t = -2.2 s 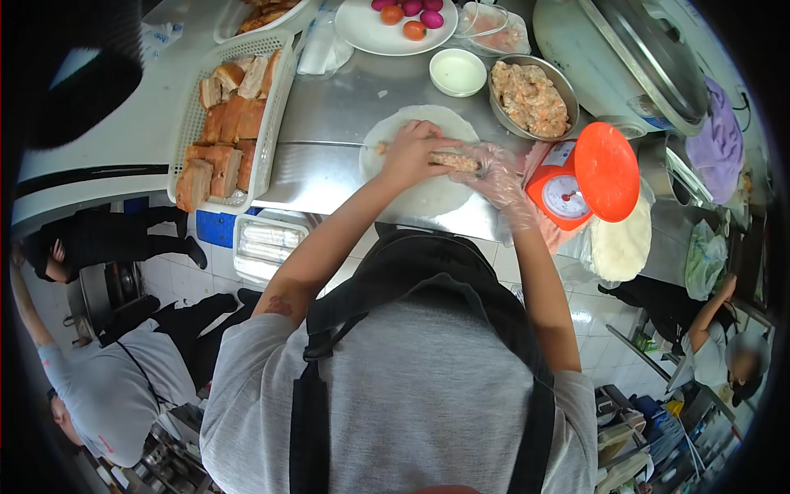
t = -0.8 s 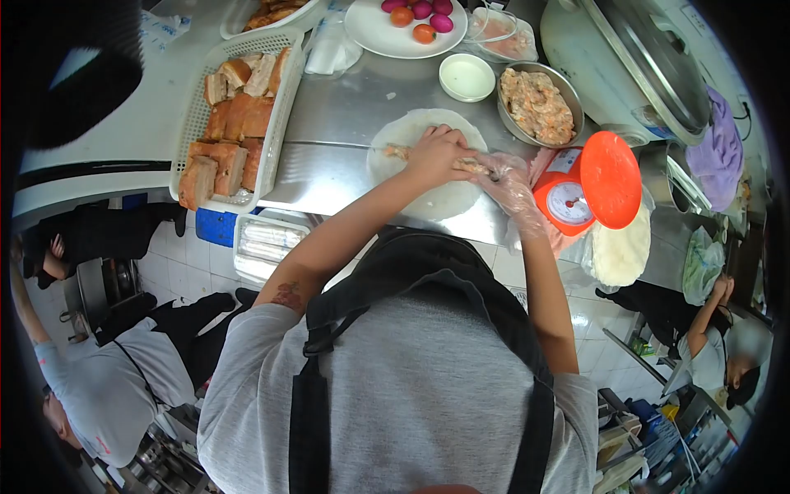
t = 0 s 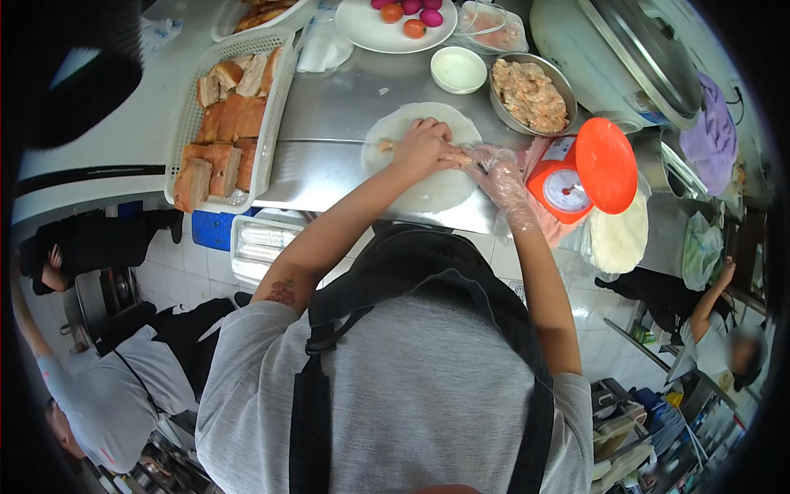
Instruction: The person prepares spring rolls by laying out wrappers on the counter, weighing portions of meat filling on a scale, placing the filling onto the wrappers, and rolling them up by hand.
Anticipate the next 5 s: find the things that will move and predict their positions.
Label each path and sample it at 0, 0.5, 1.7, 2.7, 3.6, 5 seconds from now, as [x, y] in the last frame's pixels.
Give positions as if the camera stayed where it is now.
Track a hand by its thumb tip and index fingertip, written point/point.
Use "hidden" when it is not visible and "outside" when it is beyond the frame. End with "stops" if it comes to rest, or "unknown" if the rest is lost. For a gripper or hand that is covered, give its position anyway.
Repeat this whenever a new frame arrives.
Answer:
strip of meat filling: [432, 153] [430, 151] [413, 150] [415, 148] stops
left hand: [453, 168]/[462, 152] [433, 162]/[442, 148] [408, 160]/[417, 143] [377, 152]/[380, 136] [387, 152]/[394, 139] [382, 154]/[387, 137]
right hand: [464, 169]/[464, 148] [446, 165]/[449, 148] [416, 162]/[428, 149] [388, 157]/[400, 138] [409, 153]/[420, 140] [402, 153]/[412, 140]

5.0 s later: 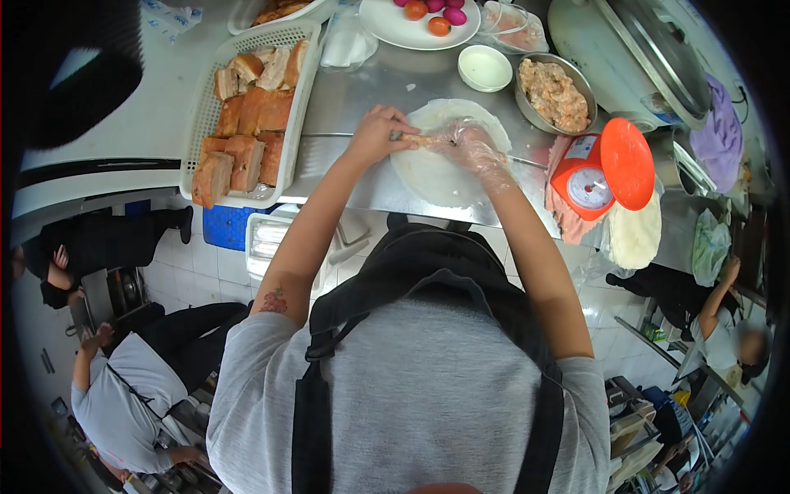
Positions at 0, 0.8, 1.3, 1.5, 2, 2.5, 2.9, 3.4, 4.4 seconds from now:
left hand: [411, 149]/[416, 133] [444, 151]/[446, 140] [426, 148]/[432, 135] [413, 149]/[417, 134] [401, 150]/[407, 131] [462, 158]/[469, 143] [471, 159]/[477, 143] [489, 163]/[494, 148] [410, 149]/[414, 129]
right hand: [432, 149]/[440, 137] [454, 155]/[458, 141] [432, 150]/[444, 139] [422, 149]/[432, 136] [437, 153]/[438, 136] [468, 156]/[478, 144] [482, 164]/[482, 142] [501, 164]/[505, 146] [501, 171]/[510, 145]

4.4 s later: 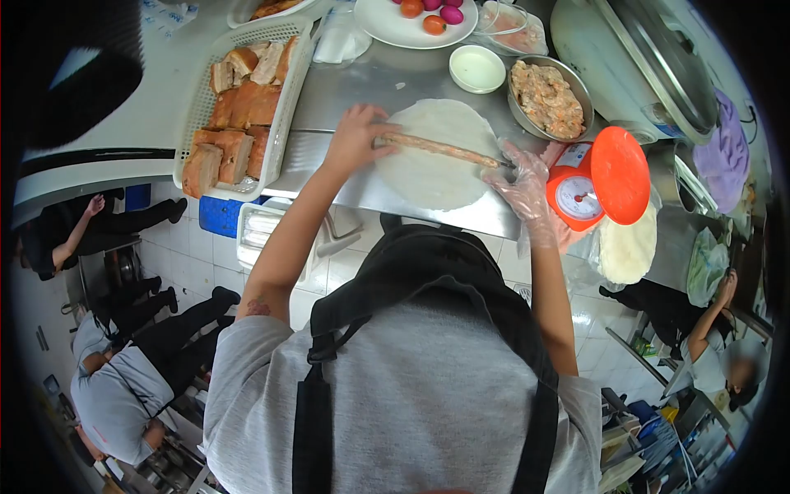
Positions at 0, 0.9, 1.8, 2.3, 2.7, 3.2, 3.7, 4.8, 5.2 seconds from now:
round white spring roll wrapper: [436, 153] [441, 121] [444, 128] [445, 130] [443, 130] [452, 133] [443, 135] stops
left hand: [394, 148]/[398, 128] [423, 119]/[438, 89] [407, 126]/[437, 82] [410, 129]/[436, 85] [407, 134]/[438, 88] [417, 120]/[440, 98] [416, 158]/[414, 139] [396, 130]/[401, 126] [428, 160]/[440, 146]
right hand: [485, 175]/[497, 148] [491, 122]/[495, 111] [410, 143]/[417, 131] [422, 151]/[422, 136] [462, 165]/[459, 146] [401, 161]/[403, 133] [447, 166]/[448, 154] [459, 153]/[463, 143] [454, 151]/[454, 143]

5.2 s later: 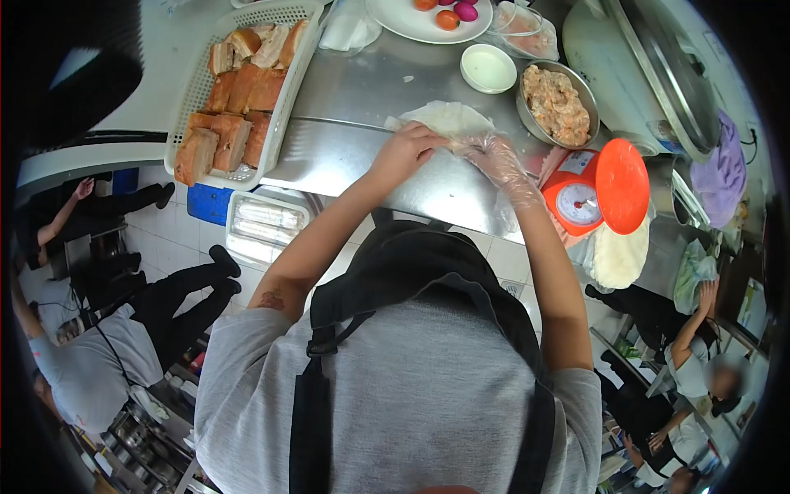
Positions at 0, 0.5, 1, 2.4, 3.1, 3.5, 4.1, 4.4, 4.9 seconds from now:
round white spring roll wrapper: [447, 128] [448, 129] [423, 146] [417, 146] [425, 144] [426, 145] [421, 143] stops
left hand: [433, 157]/[447, 144] [435, 143]/[449, 123] [403, 157]/[411, 137] [410, 161]/[426, 126] [410, 154]/[419, 133] [411, 154]/[420, 131] [403, 154]/[414, 135] [393, 156]/[406, 141] [394, 156]/[403, 144]
right hand: [460, 150]/[460, 141] [466, 151]/[466, 133] [439, 169]/[442, 154] [427, 156]/[429, 147] [448, 166]/[450, 151] [478, 185]/[500, 155] [458, 81]/[490, 58] [450, 117]/[475, 74] [422, 163]/[395, 122]

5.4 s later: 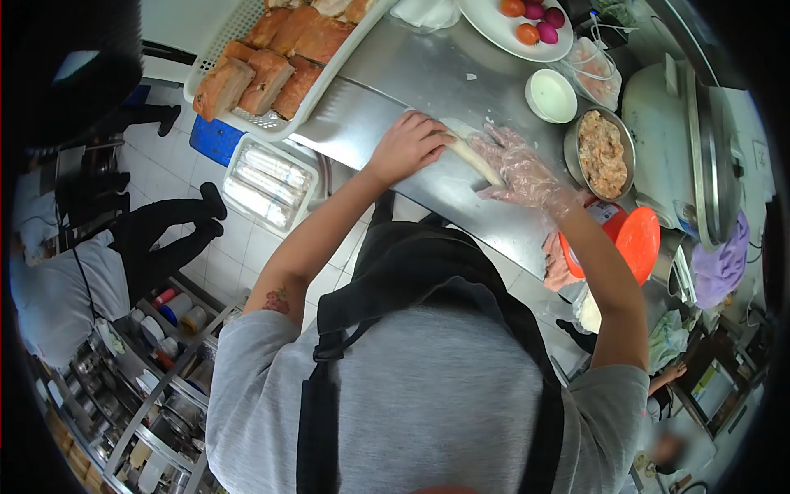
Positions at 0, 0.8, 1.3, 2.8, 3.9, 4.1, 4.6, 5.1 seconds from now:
round white spring roll wrapper: [462, 148] [460, 147] [458, 148] [465, 143] [470, 137] [473, 137] [475, 130] [485, 125]
left hand: [439, 149]/[453, 140] [439, 148]/[451, 141] [441, 148]/[455, 134] [453, 149]/[474, 136] [458, 137]/[481, 120] [462, 139]/[489, 111] [465, 134]/[486, 106] [477, 130]/[500, 101]
right hand: [485, 191]/[477, 137] [484, 193]/[479, 134] [451, 177]/[437, 114] [468, 155]/[474, 139] [474, 157]/[479, 138] [482, 152]/[482, 141] [483, 145]/[486, 136] [504, 152]/[511, 133]

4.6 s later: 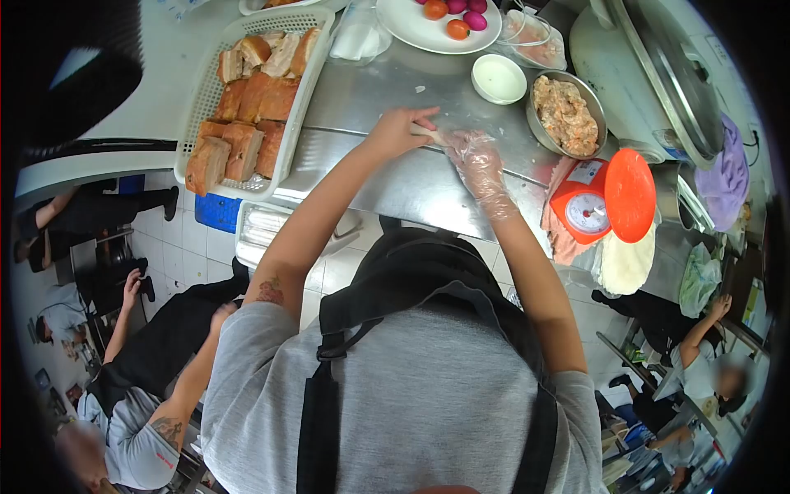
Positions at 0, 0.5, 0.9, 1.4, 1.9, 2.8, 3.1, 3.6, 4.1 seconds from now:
round white spring roll wrapper: [437, 137] [445, 129] [457, 123] [488, 107] [476, 106] [476, 119] [471, 122] [477, 131] [477, 139]
left hand: [429, 143]/[440, 111] [438, 136]/[449, 102] [495, 143]/[511, 113] [512, 112]/[512, 102] [497, 114]/[485, 111] [507, 134]/[502, 139] [501, 129]/[505, 129] [516, 147]/[517, 138] [517, 158]/[523, 148]
right hand: [449, 148]/[450, 139] [470, 147]/[472, 128] [484, 133]/[489, 114] [492, 142]/[516, 103] [466, 144]/[487, 103] [466, 150]/[489, 101] [474, 152]/[490, 116] [478, 164]/[495, 118] [485, 171]/[496, 132]

